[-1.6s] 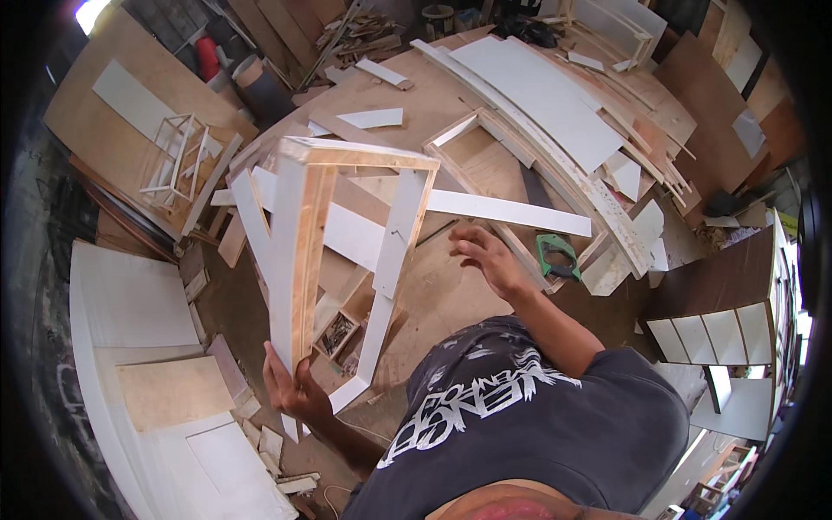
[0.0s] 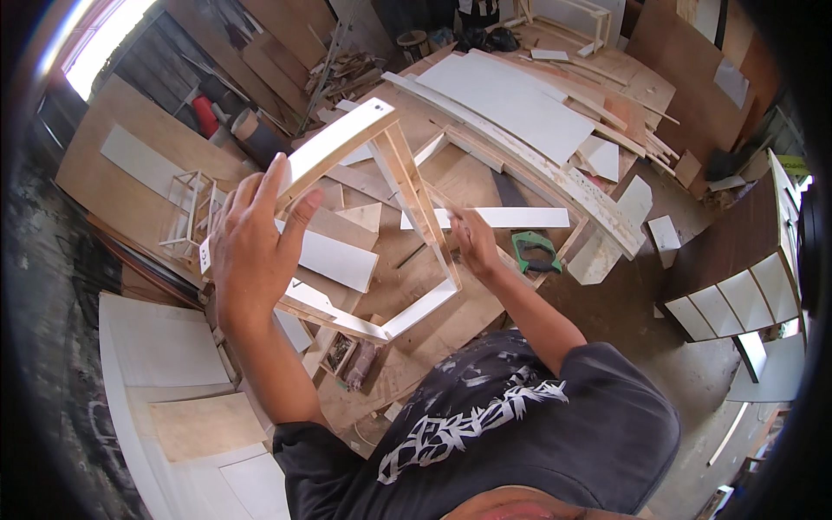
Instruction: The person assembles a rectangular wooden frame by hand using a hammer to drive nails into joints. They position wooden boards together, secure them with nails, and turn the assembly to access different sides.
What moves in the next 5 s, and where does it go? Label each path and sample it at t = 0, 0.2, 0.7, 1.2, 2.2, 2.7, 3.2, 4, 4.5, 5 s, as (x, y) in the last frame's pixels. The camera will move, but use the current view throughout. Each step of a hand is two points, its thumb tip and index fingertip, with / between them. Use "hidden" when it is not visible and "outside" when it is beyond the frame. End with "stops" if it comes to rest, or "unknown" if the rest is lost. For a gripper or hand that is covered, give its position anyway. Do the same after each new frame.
rectangular wooden frame with white faces: (345, 227) (350, 221) (353, 235) (352, 241) (352, 237) (330, 261) (330, 258) (338, 250) (340, 245) (345, 250)
hammer with wooden handle: hidden (473, 269) (486, 274) (496, 90) (462, 84) (356, 67) (348, 76) (387, 129) (335, 242) (232, 217)
left hand: (317, 188)/(278, 154) (321, 195)/(280, 169) (331, 174)/(290, 180) (347, 172)/(302, 174) (360, 169)/(308, 177) (337, 175)/(302, 144) (265, 262)/(227, 228) (294, 267)/(281, 237) (283, 267)/(293, 246) (302, 261)/(292, 251)
right hand: (458, 228)/(456, 207) (486, 286)/(487, 270) (500, 280)/(503, 286) (548, 127)/(547, 136) (509, 101)/(535, 106) (407, 94)/(443, 92) (380, 94)/(400, 94) (398, 174)/(406, 160) (366, 260)/(373, 245) (293, 218)/(339, 208)

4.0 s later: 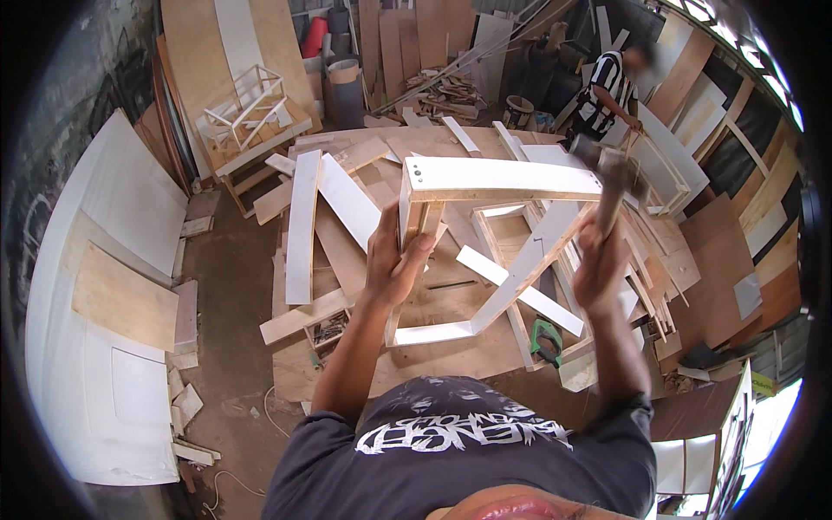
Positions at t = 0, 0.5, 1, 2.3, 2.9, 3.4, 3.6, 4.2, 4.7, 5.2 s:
rectangular wooden frame with white faces: (474, 247) (468, 243) (470, 250) (477, 253) (467, 228) (405, 208) (383, 222) (366, 252) (428, 248) (494, 242)
hammer with wooden handle: (608, 201) (493, 238) (503, 158) (553, 99) (481, 356) (493, 338) (481, 325) (484, 327) stops
left hand: (427, 234)/(416, 198) (408, 226)/(409, 212) (425, 234)/(411, 217) (437, 247)/(415, 225) (416, 271)/(402, 261) (344, 280)/(362, 256) (322, 303)/(355, 276) (328, 330)/(348, 306) (348, 340)/(355, 310) (301, 357)/(296, 343)
right hand: (576, 229)/(580, 222) (484, 270)/(501, 262) (531, 207)/(540, 223) (571, 174)/(576, 197) (488, 367)/(494, 374) (494, 347)/(494, 357) (488, 334)/(488, 341) (504, 314)/(486, 303) (565, 256)/(544, 251) (601, 221)/(586, 197)

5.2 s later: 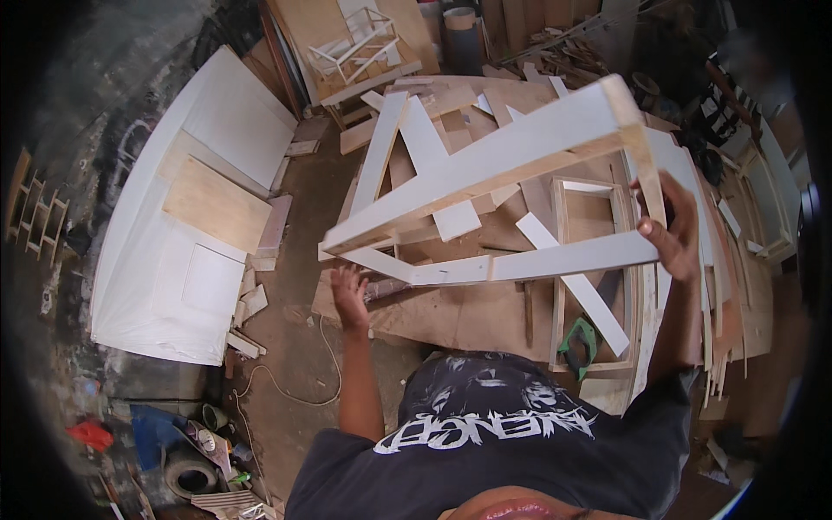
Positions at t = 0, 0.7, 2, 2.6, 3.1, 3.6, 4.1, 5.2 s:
rectangular wooden frame with white faces: (507, 208) (518, 212) (473, 197) (449, 214) (449, 204) (456, 204) (446, 207) (437, 206)
handsaw with green handle: (593, 316) (593, 316) (593, 316) (603, 310) (598, 329) (569, 316) (592, 232) (550, 162)
long narrow white strip: (576, 282) (576, 282) (576, 282) (576, 282) (588, 273) (580, 262) (593, 187) (544, 151)
left hand: (333, 273)/(340, 261) (424, 265)/(432, 231) (401, 234)/(403, 237) (392, 267)/(400, 269) (393, 246)/(401, 258) (398, 238)/(405, 248) (390, 255)/(400, 264) (390, 256)/(394, 264)
right hand: (640, 222)/(640, 188) (585, 212)/(611, 182) (582, 360)/(584, 366) (584, 348)/(587, 353) (579, 380)/(581, 379) (553, 367)/(563, 366) (584, 273)/(588, 275) (542, 187)/(550, 187)

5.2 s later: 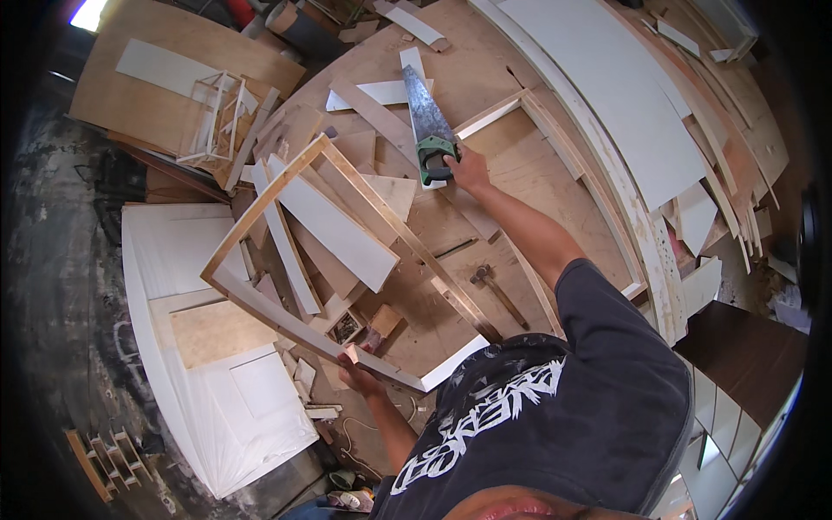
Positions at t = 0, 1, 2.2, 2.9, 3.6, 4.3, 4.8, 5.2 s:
rectangular wooden frame with white faces: (348, 270) (379, 267) (386, 277) (391, 276) stops
left hand: (336, 356)/(351, 345) (335, 309)/(356, 300) (431, 363)/(413, 359) (454, 360)/(431, 353) (472, 352)/(466, 338) (538, 341)/(526, 321) (539, 311)/(527, 296) (543, 314)/(535, 300)
right hand: (443, 157)/(452, 146) (465, 316)/(474, 290) (489, 317)/(496, 296) (492, 312)/(497, 288) (521, 329)/(528, 313) (591, 294)/(609, 279) (586, 288)/(592, 278) (570, 290)/(586, 270)

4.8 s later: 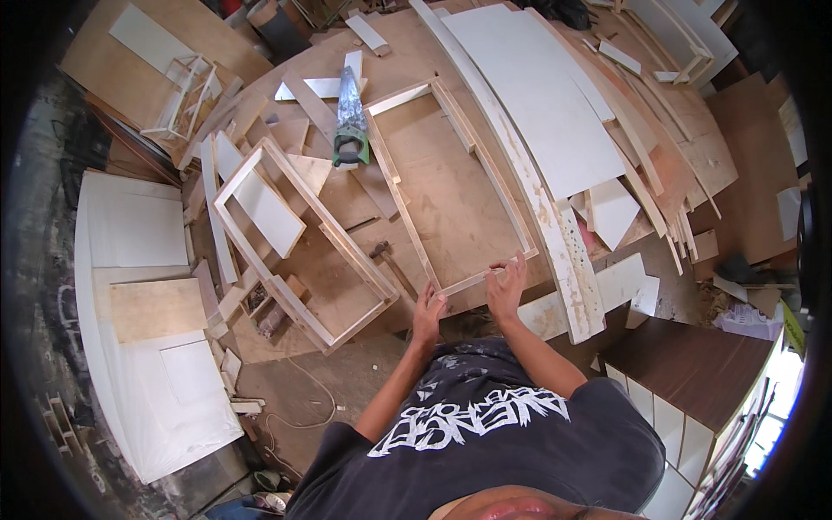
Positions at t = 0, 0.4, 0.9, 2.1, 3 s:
rectangular wooden frame with white faces: (303, 244) (303, 244) (303, 244) (274, 222) (248, 208)
left hand: (440, 293)/(432, 281) (441, 294)/(438, 284) (366, 308)/(364, 298) (277, 289)/(284, 291) (261, 296)/(274, 275)
right hand: (488, 273)/(497, 264) (474, 276)/(492, 258) (437, 299)/(451, 279) (360, 257)/(373, 235) (334, 219)/(339, 196)

